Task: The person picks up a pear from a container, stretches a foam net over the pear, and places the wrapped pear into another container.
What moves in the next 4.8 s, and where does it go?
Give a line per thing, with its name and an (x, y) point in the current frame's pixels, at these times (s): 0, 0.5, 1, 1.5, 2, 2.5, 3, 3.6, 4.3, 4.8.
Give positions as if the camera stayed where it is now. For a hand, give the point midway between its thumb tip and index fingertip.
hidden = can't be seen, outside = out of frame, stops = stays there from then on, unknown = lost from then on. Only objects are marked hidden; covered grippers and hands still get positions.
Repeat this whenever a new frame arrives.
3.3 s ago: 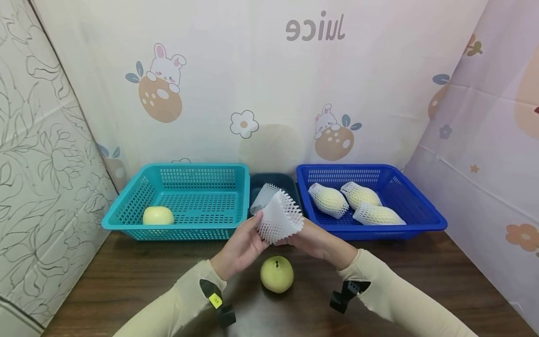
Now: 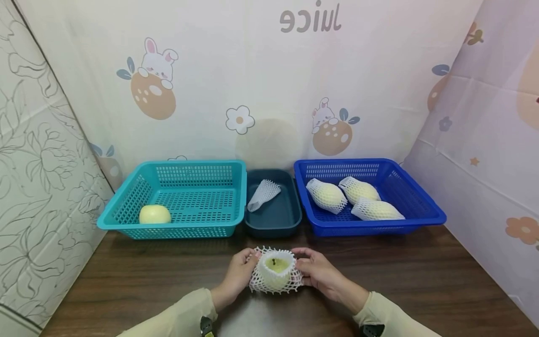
yellow pear: (275, 271) (275, 271) (273, 269) (271, 263) (272, 253) (271, 246) (269, 241) (267, 240) (269, 242) (274, 239)
white foam net: (275, 271) (275, 272) (273, 269) (270, 260) (272, 247) (271, 242) (269, 239) (267, 239) (269, 240) (273, 237)
left hand: (268, 257) (268, 256) (266, 257) (265, 246) (265, 242) unknown
right hand: (299, 261) (296, 267) (294, 260) (293, 250) (292, 242) (291, 244) (289, 241) (293, 227) (275, 239) (281, 235)

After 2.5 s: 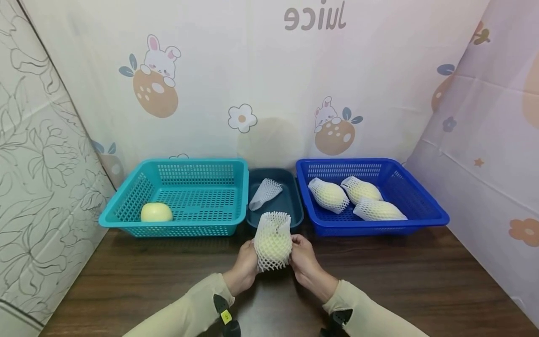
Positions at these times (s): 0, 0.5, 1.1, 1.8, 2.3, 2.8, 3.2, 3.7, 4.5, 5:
yellow pear: (273, 245) (271, 240) (269, 240) (271, 242) (276, 238) (308, 198) (336, 179) (332, 194) (332, 209) (332, 209)
white foam net: (273, 242) (271, 238) (269, 238) (271, 240) (275, 237) (307, 196) (334, 176) (329, 192) (330, 209) (331, 208)
right hand: (292, 243) (291, 240) (295, 227) (277, 239) (283, 235) (316, 197) (344, 179) (345, 197) (343, 211) (344, 211)

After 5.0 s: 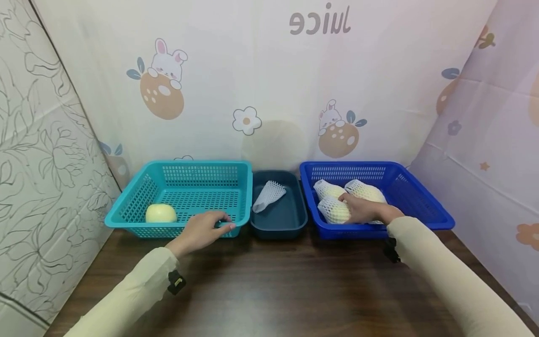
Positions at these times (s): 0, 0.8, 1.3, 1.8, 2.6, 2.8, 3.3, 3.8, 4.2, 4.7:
left hand: (241, 226) (242, 226) (241, 226) (241, 226) (234, 220) (219, 208) (172, 197) (163, 199) (168, 205) (170, 207)
right hand: (347, 214) (347, 200) (332, 210) (325, 226) stops

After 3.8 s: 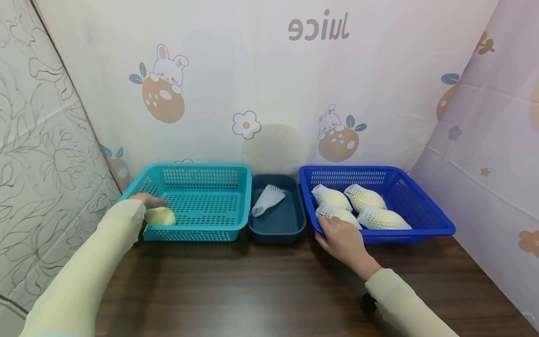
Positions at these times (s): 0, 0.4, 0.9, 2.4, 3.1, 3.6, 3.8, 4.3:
yellow pear: (161, 217) (164, 216) (164, 215) (236, 209) (269, 241) (270, 258) (270, 263) (269, 265)
left hand: (162, 202) (167, 208) (169, 210) (250, 203) (282, 238) (283, 257) (282, 262) (282, 266)

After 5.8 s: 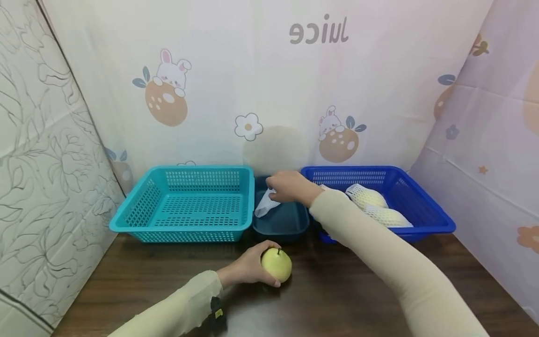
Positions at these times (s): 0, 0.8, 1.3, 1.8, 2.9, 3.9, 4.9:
white foam net: (266, 204) (261, 206) (266, 203) (277, 192) (298, 197) (306, 223) (289, 212)
left hand: (288, 267) (288, 266) (288, 266) (289, 266) (289, 266) (292, 258) (274, 210)
right hand: (278, 194) (269, 203) (277, 198) (289, 183) (316, 188) (327, 216) (318, 203)

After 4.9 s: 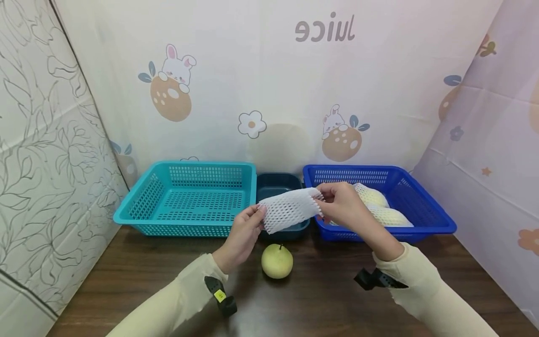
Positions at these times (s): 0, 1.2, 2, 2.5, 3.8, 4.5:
yellow pear: (277, 261) (277, 261) (277, 261) (277, 261) (278, 259) (279, 242)
white foam net: (290, 209) (282, 220) (276, 222) (278, 239) (280, 258) (280, 242)
left hand: (275, 206) (277, 205) (272, 209) (272, 224) (273, 249) (271, 235)
right hand: (319, 201) (285, 213) (296, 210) (301, 230) (298, 259) (301, 235)

